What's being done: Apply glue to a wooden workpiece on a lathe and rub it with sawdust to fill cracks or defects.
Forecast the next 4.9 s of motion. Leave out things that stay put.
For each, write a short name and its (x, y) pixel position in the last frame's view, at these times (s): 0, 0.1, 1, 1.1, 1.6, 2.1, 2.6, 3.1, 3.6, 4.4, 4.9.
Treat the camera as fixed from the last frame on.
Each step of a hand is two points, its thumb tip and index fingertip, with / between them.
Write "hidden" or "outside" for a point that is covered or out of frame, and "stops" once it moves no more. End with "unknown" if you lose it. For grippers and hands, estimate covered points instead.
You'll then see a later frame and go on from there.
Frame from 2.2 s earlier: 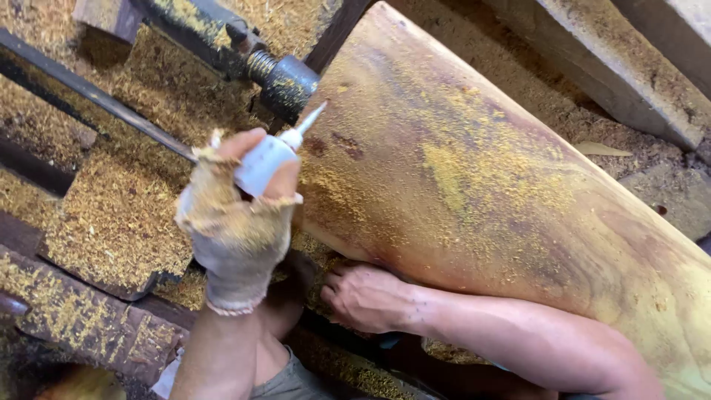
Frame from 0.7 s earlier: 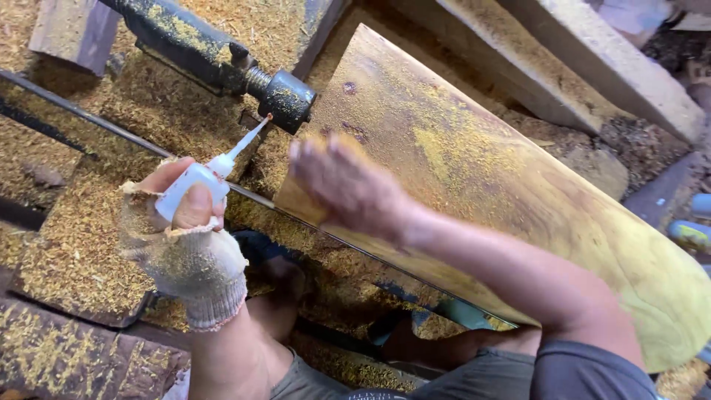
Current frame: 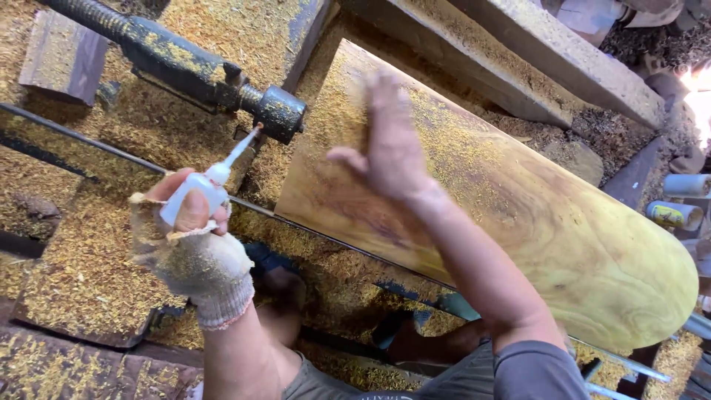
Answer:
small white glue bottle with nozzle: (198, 196) (203, 197) (197, 200) (202, 203) (220, 199) (228, 187) (239, 175) (317, 167) (311, 160) (294, 144) (293, 140)
left hand: (189, 190)/(182, 178) (198, 194)/(190, 182) (183, 195)/(179, 186) (186, 204)/(189, 188) (209, 197)/(207, 180) (220, 181)/(215, 170) (238, 164)/(229, 156) (341, 163)/(313, 147) (337, 153)/(311, 142) (321, 139)/(284, 124) (319, 135)/(289, 120)
right hand: (326, 159)/(373, 79) (325, 145)/(368, 63) (341, 235)/(349, 187) (330, 203)/(344, 151) (321, 175)/(353, 101) (319, 147)/(373, 78) (289, 187)/(321, 104) (443, 236)/(479, 210) (444, 227)/(474, 204) (437, 238)/(469, 213) (436, 238)/(465, 216)

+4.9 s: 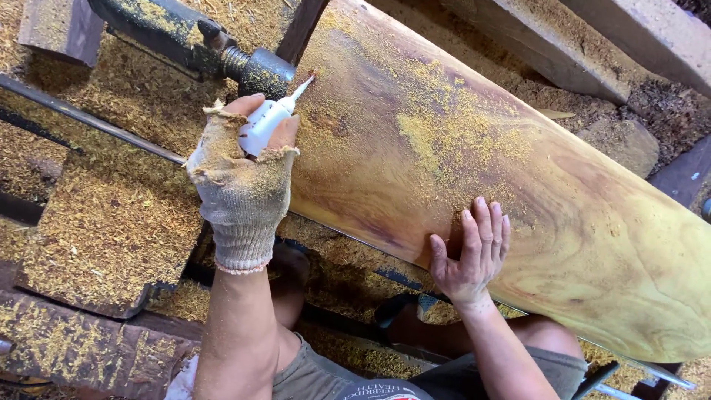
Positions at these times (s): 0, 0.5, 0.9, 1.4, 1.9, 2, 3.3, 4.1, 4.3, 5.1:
small white glue bottle with nozzle: (265, 124) (184, 131) (163, 136) (233, 144) (242, 153) (229, 137) (277, 168) (392, 212) (414, 223) (376, 214)
large yellow wooden cylinder: (494, 191) (494, 191) (494, 191) (494, 191) (482, 193) (490, 193) (500, 155) (534, 175) stops
left hand: (295, 120)/(261, 102) (190, 123)/(167, 109) (162, 125)/(147, 115) (258, 141)/(239, 126) (264, 147)/(244, 131) (243, 131)/(225, 121) (289, 170)/(259, 149) (406, 219)/(394, 190) (423, 231)/(418, 203) (389, 221)/(384, 196)
right hand: (434, 234)/(467, 212) (356, 261)/(378, 201) (273, 235)/(269, 170) (369, 239)/(389, 201) (583, 205)/(599, 191) (597, 201)/(604, 190) (526, 258)/(551, 239) (519, 258)/(542, 243) (518, 259)/(541, 242) (514, 256)/(537, 240)

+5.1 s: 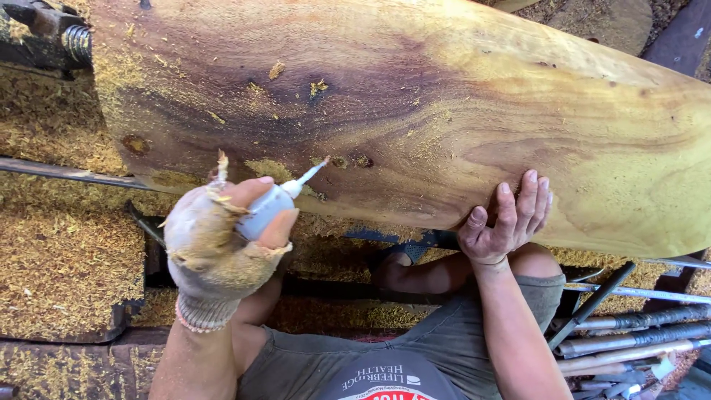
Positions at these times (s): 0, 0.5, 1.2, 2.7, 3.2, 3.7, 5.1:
small white glue bottle with nozzle: (267, 209) (258, 204) (277, 138) (210, 163) (208, 168) (235, 182) (161, 170)
left hand: (290, 211)/(266, 186) (279, 206)/(257, 178) (302, 134)/(267, 108) (236, 153)/(194, 138) (223, 155)/(188, 142) (259, 172)/(219, 154) (182, 157)/(154, 147)
right hand: (480, 208)/(504, 184) (480, 207)/(503, 184) (533, 136)/(558, 115) unknown

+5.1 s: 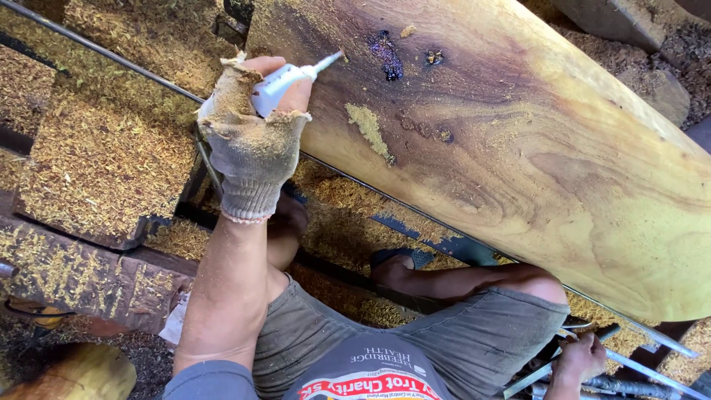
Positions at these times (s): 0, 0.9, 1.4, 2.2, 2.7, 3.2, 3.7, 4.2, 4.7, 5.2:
small white glue bottle with nozzle: (282, 88) (259, 81) (340, 89) (411, 95) (532, 165) (469, 233) (55, 76) (83, 70) (92, 74) (91, 71)
handful of yellow sawdust: hidden hidden hidden (580, 281) (616, 350) (598, 290) (336, 70) (282, 51) (276, 55) (216, 29)
left hand: (305, 81)/(283, 66) (299, 81)/(276, 64) (434, 160)/(435, 143) (404, 116)/(407, 98) (527, 183)/(532, 154) (465, 234)/(476, 200) (77, 79)/(57, 54) (100, 73)/(86, 51) (111, 80)/(88, 55) (106, 72)/(88, 55)
right hand: (590, 334)/(588, 331) (596, 326)/(594, 317) (592, 284)/(597, 278) (567, 273)/(564, 274) (616, 345)/(617, 337) (611, 284)/(610, 274) (368, 60)/(384, 40) (228, 82)/outside (289, 123)/(359, 40) (181, 127)/(220, 14)

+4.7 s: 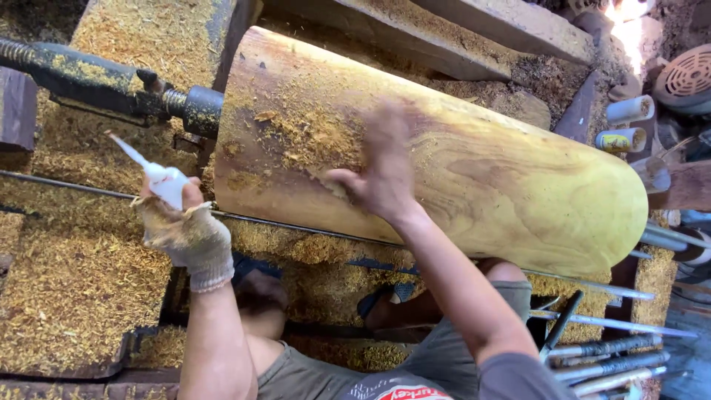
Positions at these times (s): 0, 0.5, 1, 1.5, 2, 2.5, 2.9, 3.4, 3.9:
small white glue bottle with nozzle: (167, 184) (166, 183) (165, 185) (164, 182) (159, 180) (167, 178) (172, 181) (176, 178) (180, 172)
handful of yellow sawdust: (314, 136) (276, 128) (263, 127) (268, 107) (247, 99) stops
left hand: (188, 185)/(156, 171) (185, 180)/(156, 171) (184, 185)/(155, 174) (182, 179)/(155, 171) (175, 181)/(151, 169) (187, 173)/(160, 162) (188, 174)/(165, 165) (194, 177)/(167, 165) (200, 172)/(170, 160)
right hand: (325, 181)/(373, 113) (251, 206)/(279, 118) (256, 202)/(289, 122) (272, 173)/(320, 98) (287, 180)/(330, 99) (304, 210)/(316, 120) (290, 221)/(303, 139) (254, 233)/(264, 176) (305, 194)/(350, 112)

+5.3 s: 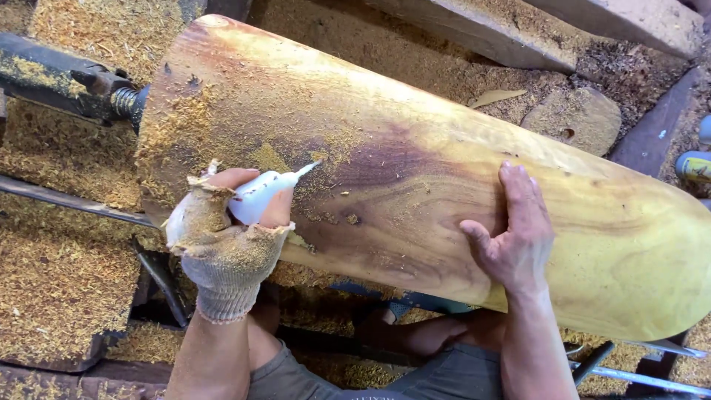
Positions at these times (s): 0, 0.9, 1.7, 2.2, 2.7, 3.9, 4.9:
small white glue bottle with nozzle: (263, 194) (240, 194) (206, 189) (220, 205) (217, 212) (167, 217) (270, 195)
left hand: (288, 189)/(254, 175) (265, 186)/(231, 178) (235, 179)/(203, 175) (249, 193)/(208, 185) (246, 204)/(208, 197) (195, 207)/(148, 203) (291, 195)/(256, 177)
right hand: (455, 223)/(505, 167) (454, 215)/(500, 164) (459, 209)/(503, 167) (461, 211)/(503, 167) (462, 211)/(505, 168) (464, 208)/(507, 166) (465, 199)/(503, 161)

